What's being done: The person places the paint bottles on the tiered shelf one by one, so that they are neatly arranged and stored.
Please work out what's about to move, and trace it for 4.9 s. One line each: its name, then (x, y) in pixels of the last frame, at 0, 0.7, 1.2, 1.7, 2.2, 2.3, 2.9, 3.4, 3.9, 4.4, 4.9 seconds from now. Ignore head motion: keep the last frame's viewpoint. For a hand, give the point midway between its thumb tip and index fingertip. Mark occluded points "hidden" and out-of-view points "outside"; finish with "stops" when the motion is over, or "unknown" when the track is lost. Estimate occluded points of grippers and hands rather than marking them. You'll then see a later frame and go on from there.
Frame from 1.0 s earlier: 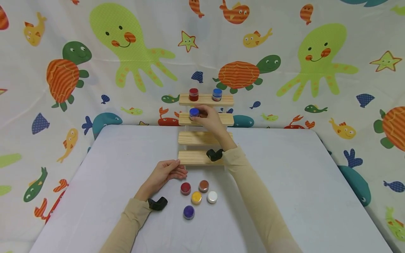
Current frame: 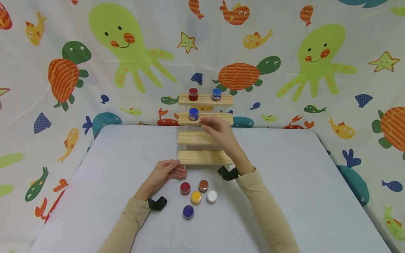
white paint bottle: (211, 197) (211, 197) (211, 197) (211, 197) (212, 196) (212, 196) (212, 196) (212, 195) (212, 194) (211, 187) (213, 175)
right hand: (198, 123) (199, 146) (204, 168) (208, 184) (209, 196) (209, 197) (208, 199) (207, 199) (207, 197) (206, 190) (207, 176)

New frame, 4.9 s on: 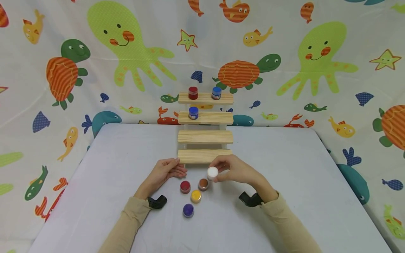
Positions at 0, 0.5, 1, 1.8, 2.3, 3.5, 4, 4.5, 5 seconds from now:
white paint bottle: (213, 174) (212, 159) (212, 142) (215, 117) (217, 113) stops
right hand: (207, 175) (207, 161) (207, 143) (211, 117) (213, 112) (212, 113) (212, 113) (213, 112) (215, 113)

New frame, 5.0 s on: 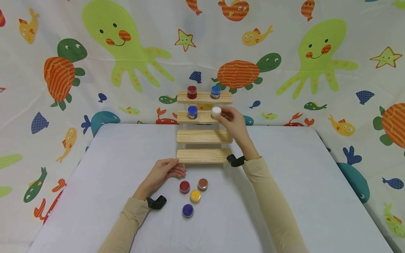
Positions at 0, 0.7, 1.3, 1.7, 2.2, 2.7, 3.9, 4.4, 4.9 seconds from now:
brown paint bottle: (202, 184) (202, 184) (202, 184) (202, 184) (202, 184) (203, 184) (201, 180) (199, 173) (197, 163)
right hand: (215, 113) (217, 124) (205, 145) (198, 159) (198, 177) (199, 185) (197, 182) (193, 175) (191, 164)

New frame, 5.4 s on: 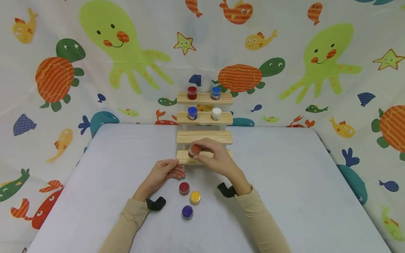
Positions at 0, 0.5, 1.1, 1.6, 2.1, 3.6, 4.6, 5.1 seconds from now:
brown paint bottle: (194, 151) (191, 145) (191, 144) (190, 144) (190, 140) stops
left hand: (177, 165) (174, 168) (175, 177) (174, 177) (173, 171) unknown
right hand: (188, 151) (186, 145) (186, 144) (184, 143) (184, 138) (188, 146) (183, 185) (185, 202)

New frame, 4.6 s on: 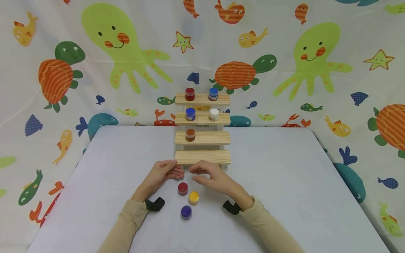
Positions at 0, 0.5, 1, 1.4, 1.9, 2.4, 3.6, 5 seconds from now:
yellow paint bottle: (194, 197) (194, 197) (194, 198) (194, 197) (193, 198) (195, 194) (199, 177) (211, 153)
right hand: (187, 176) (189, 193) (189, 201) (188, 201) (188, 202) (188, 197) (192, 178) (204, 154)

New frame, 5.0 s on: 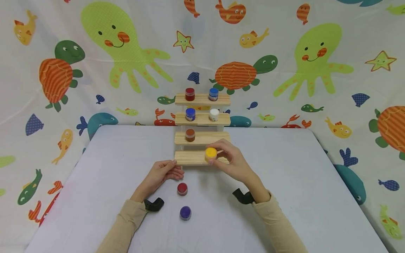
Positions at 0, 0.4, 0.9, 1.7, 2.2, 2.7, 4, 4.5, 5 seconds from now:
yellow paint bottle: (211, 154) (212, 143) (215, 134) stops
right hand: (204, 154) (206, 143) (209, 134) (211, 129) (209, 132) (210, 134) (210, 134) (212, 130) (203, 141)

